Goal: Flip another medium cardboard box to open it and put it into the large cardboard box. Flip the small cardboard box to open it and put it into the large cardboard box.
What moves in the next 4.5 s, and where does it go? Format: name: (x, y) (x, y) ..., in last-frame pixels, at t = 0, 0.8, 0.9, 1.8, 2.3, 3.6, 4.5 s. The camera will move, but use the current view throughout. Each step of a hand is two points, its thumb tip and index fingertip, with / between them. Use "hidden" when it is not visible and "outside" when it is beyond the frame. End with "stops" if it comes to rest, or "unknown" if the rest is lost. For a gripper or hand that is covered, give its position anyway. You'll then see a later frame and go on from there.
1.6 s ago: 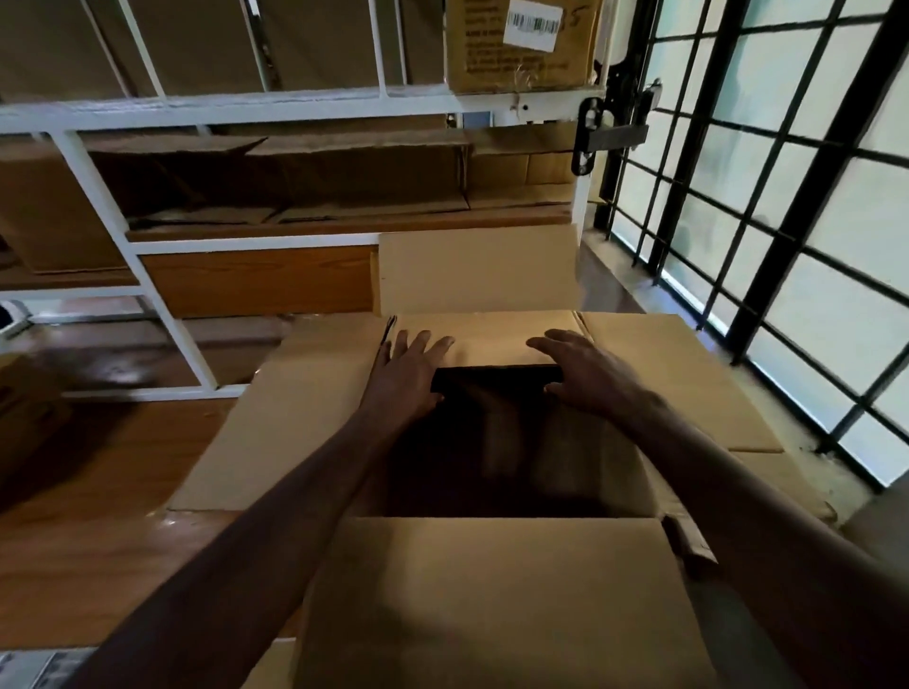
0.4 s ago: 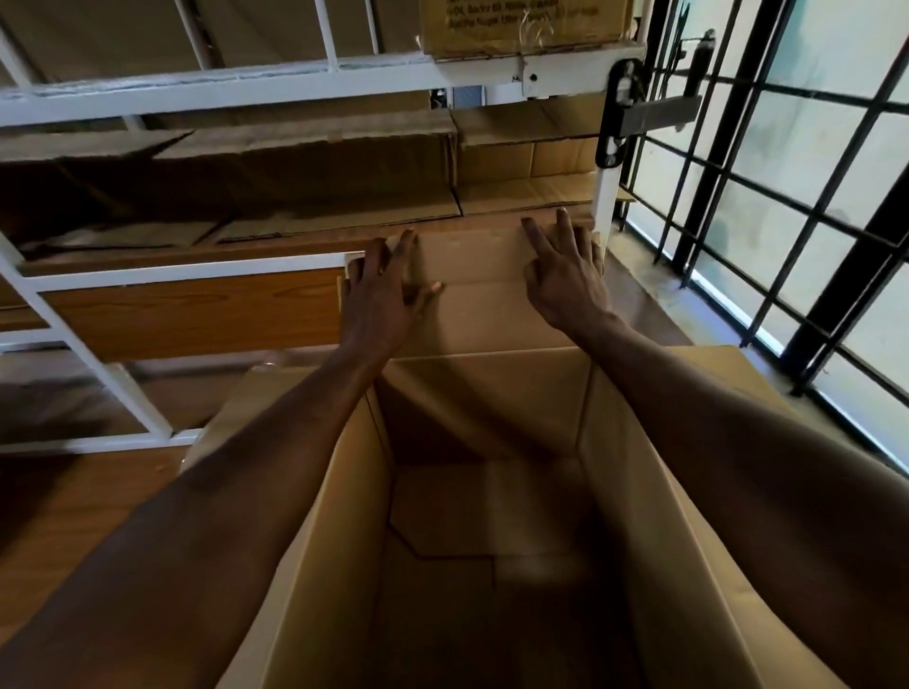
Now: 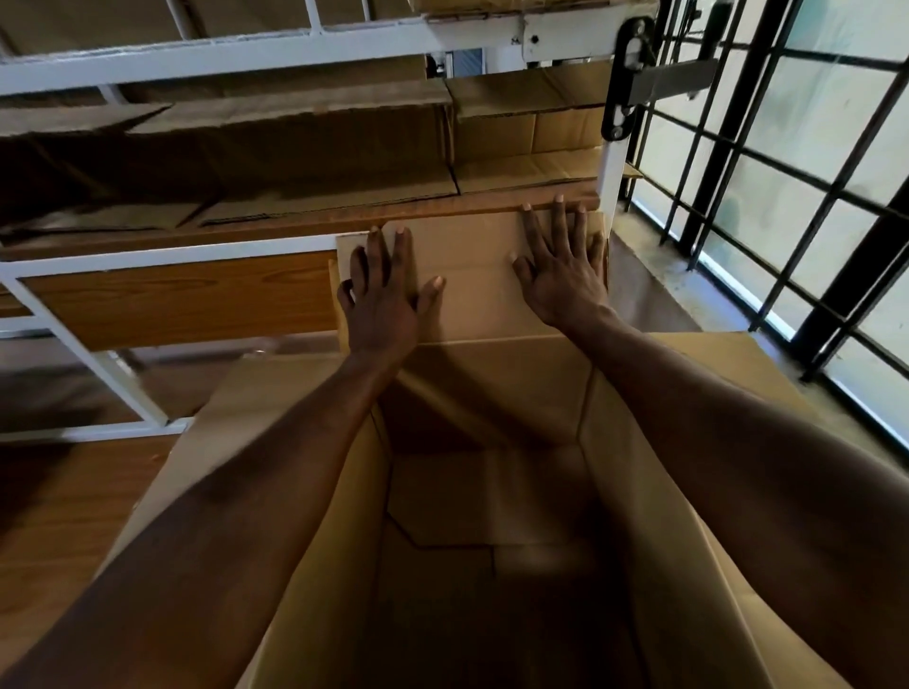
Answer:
large open brown cardboard box: (490, 483) (493, 496) (496, 499) (180, 583) stops
orange-brown Crompton cardboard box: outside outside outside outside outside outside (20, 479)
left hand: (438, 281)/(399, 232) (458, 320)/(412, 250) (464, 323)/(418, 251) (326, 496)/(287, 413) outside outside outside
right hand: (515, 256)/(532, 210) (499, 293)/(524, 233) (499, 292)/(526, 229) (386, 488)/(406, 396) outside outside outside

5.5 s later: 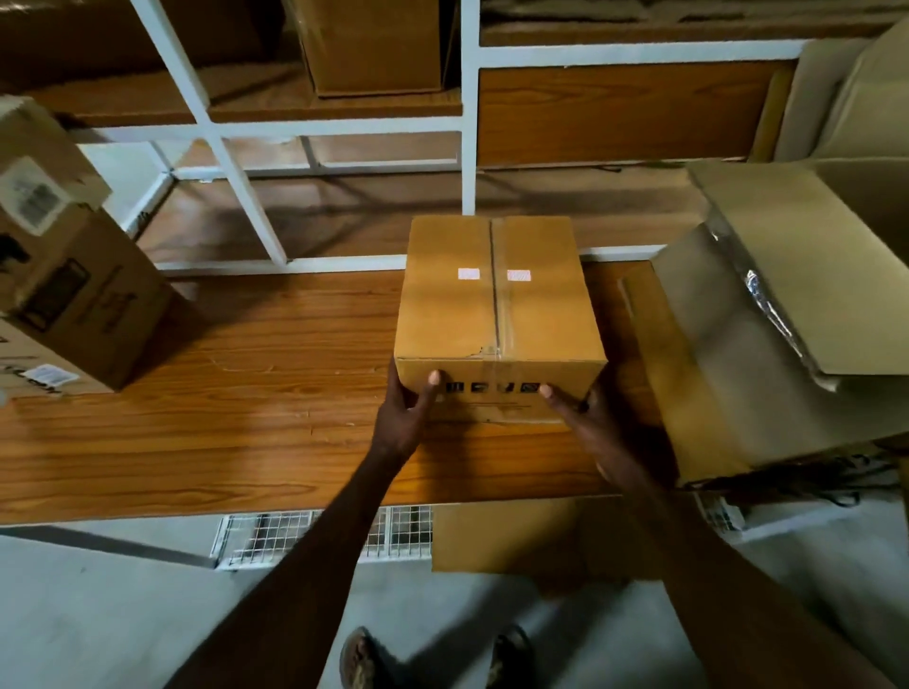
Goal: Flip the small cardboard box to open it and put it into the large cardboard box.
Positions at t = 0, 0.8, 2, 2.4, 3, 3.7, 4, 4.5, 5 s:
orange-brown Crompton cardboard box: (497, 313) (501, 330) (502, 315) (507, 340) (489, 347) (487, 350) (488, 349) (490, 336) (575, 143)
left hand: (435, 374)/(407, 349) (443, 375)/(395, 348) (458, 352)/(389, 310) (456, 311)/(396, 288) (450, 301)/(402, 286) (428, 342)/(370, 310) (409, 368)/(398, 355) (416, 296)/(427, 312) (474, 232)/(446, 209)
right hand: (541, 391)/(569, 369) (571, 362)/(596, 342) (551, 334)/(623, 306) (577, 286)/(638, 266) (525, 301)/(560, 269) (556, 346)/(592, 294) (564, 365)/(597, 350) (590, 287)/(593, 296) (789, 183)/(826, 150)

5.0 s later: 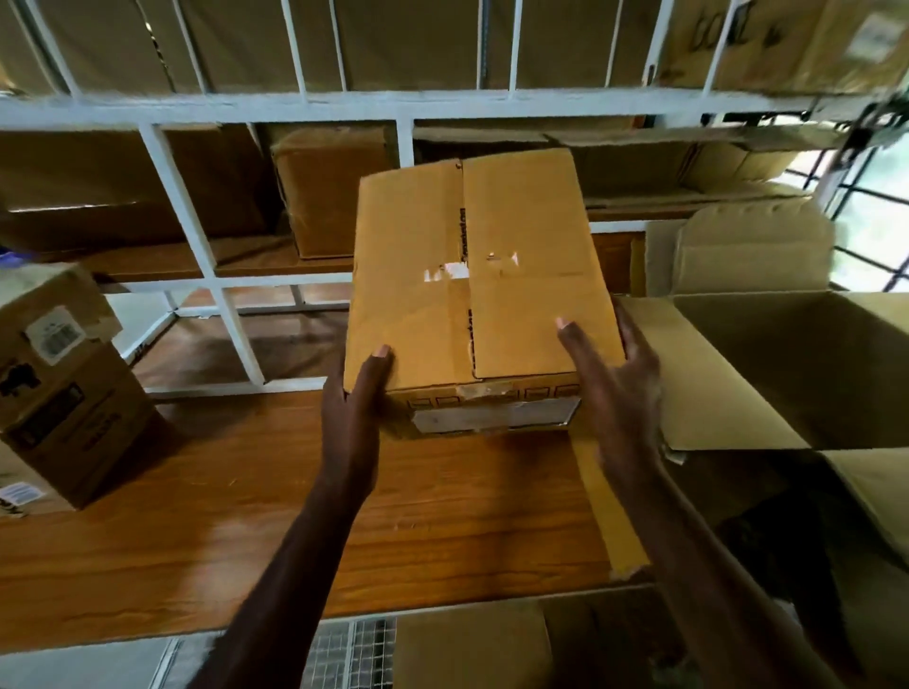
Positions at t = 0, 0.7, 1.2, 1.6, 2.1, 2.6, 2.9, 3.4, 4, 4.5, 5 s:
orange-brown Crompton cardboard box: (476, 291) outside outside outside (887, 376) (860, 389) (856, 387) (893, 389) (894, 382) (866, 385) (825, 384)
left hand: (380, 353)/(370, 338) (779, 378)/(700, 332) outside/(863, 306) outside/(849, 318) (851, 379)/(768, 388) (832, 450)/(769, 423) (830, 459)/(781, 401) (845, 454)/(801, 395) outside/(863, 385) (759, 394)/(742, 376) (740, 382)/(734, 373)
right hand: (563, 319)/(597, 299) outside outside outside outside (872, 431)/(873, 387) (864, 433)/(860, 379) outside outside (871, 378)/(851, 357) (824, 383)/(805, 388)

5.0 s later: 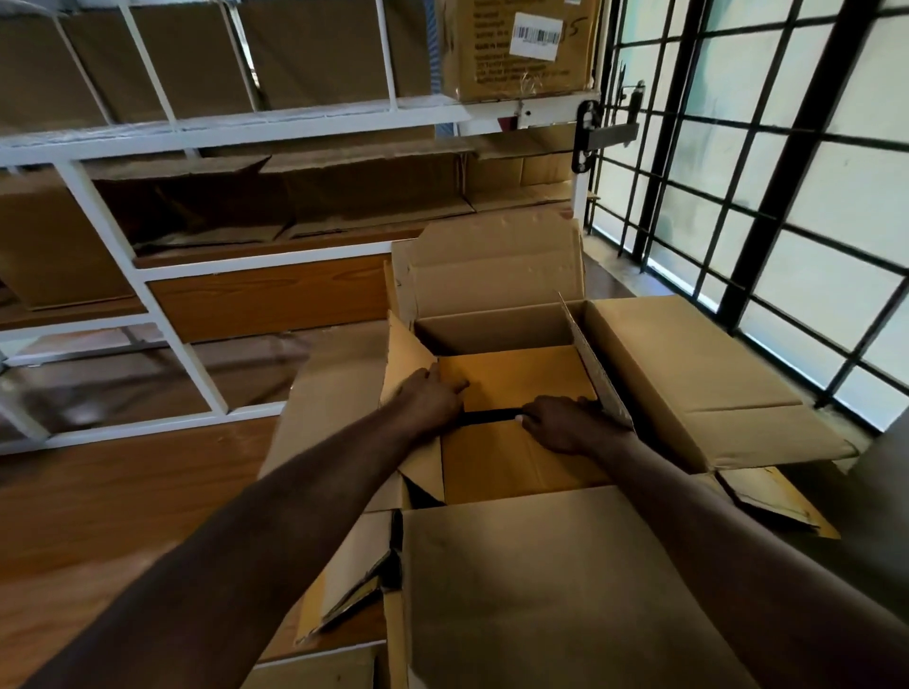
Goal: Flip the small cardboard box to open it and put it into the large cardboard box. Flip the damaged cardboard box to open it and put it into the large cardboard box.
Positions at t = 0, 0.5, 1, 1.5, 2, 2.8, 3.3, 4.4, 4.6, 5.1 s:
orange-brown Crompton cardboard box: (508, 415) (521, 401) (521, 408) (533, 389) (536, 388) (548, 392) (586, 323) stops
left hand: (444, 416)/(456, 402) (464, 373)/(484, 329) (477, 345)/(477, 294) (484, 339)/(484, 298) (495, 331)/(489, 295) (433, 355)/(423, 320) (167, 499)/(160, 441) outside outside outside
right hand: (519, 412)/(521, 414) (529, 386)/(535, 385) (610, 448)/(602, 401) (620, 383)/(609, 370) (594, 363)/(580, 353) (476, 365)/(468, 341) (234, 462)/(244, 407) outside outside outside

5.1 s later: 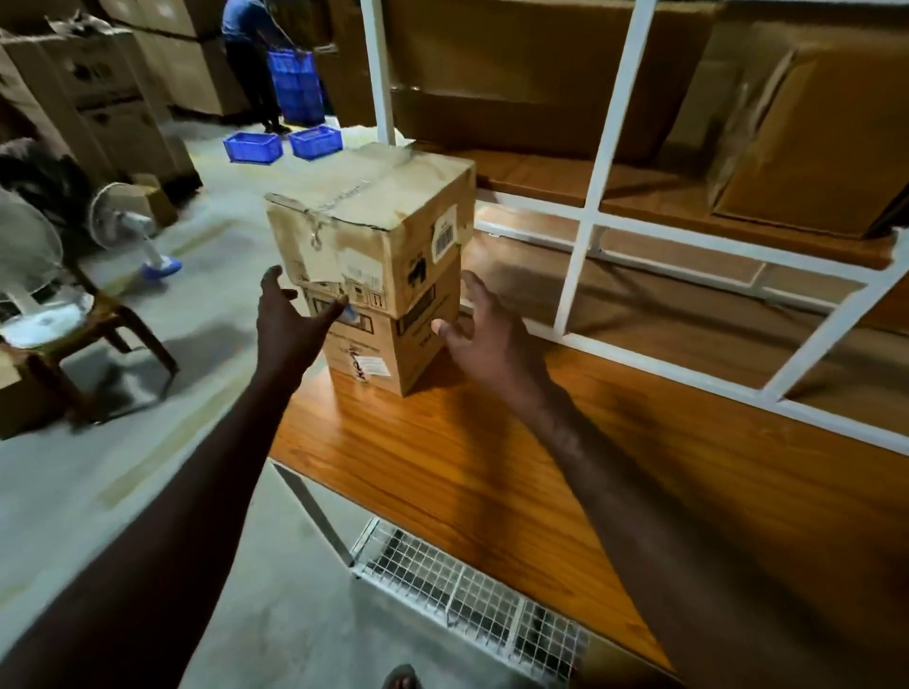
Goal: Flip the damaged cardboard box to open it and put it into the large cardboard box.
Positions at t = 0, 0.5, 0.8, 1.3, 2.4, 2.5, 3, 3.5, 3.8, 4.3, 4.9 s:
pale torn cardboard box: (372, 227) (392, 229) (401, 234) (455, 246) (743, 486) (737, 494) (745, 493) (784, 464) (769, 476) (760, 470) (752, 483)
left hand: (347, 301)/(283, 269) (318, 289)/(315, 256) (336, 290)/(322, 254) (388, 314)/(348, 262) (770, 616)/(710, 526) (758, 623)/(706, 538) (760, 620)/(723, 538) (852, 598)/(771, 488) (855, 542)/(790, 464) (819, 532)/(735, 456) (817, 497)/(755, 432)
right hand: (430, 322)/(462, 268) (354, 297)/(421, 258) (360, 282)/(424, 257) (441, 326)/(461, 308) (843, 641)/(856, 611) (837, 646)/(841, 621) (839, 654)/(851, 617) outside outside outside outside

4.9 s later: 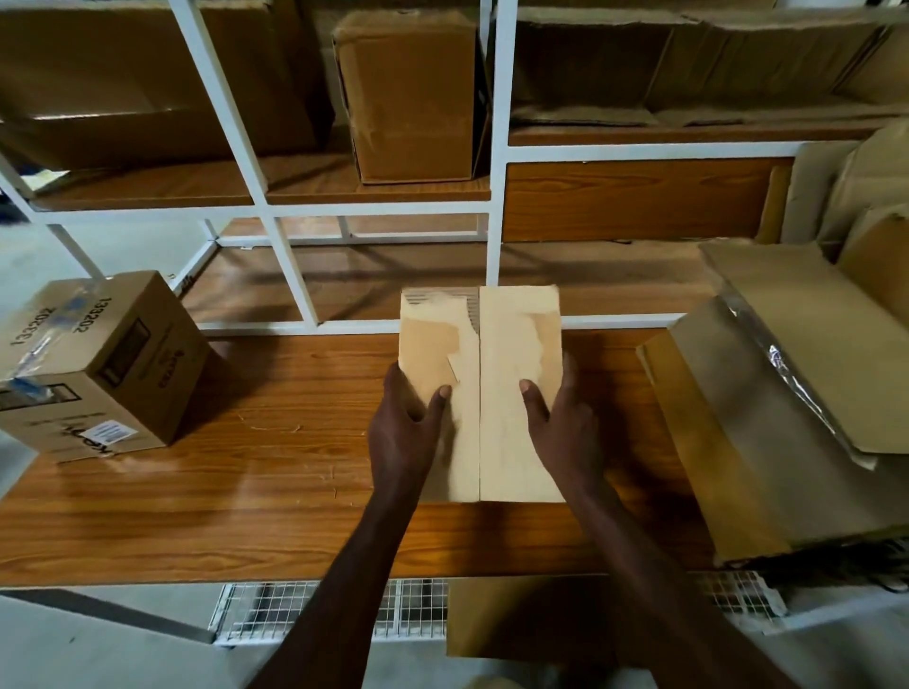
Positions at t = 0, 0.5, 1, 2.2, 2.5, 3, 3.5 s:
pale torn cardboard box: (480, 393) (484, 427) (484, 425) (559, 427) (735, 323) outside outside
left hand: (444, 392)/(398, 359) (456, 408)/(434, 380) (432, 425)/(386, 395) (461, 437)/(486, 429) (588, 408)/(581, 364) outside outside
right hand: (524, 388)/(568, 355) (521, 409)/(531, 379) (544, 436)/(584, 397) (633, 388)/(630, 392) (879, 332)/(879, 298) outside outside

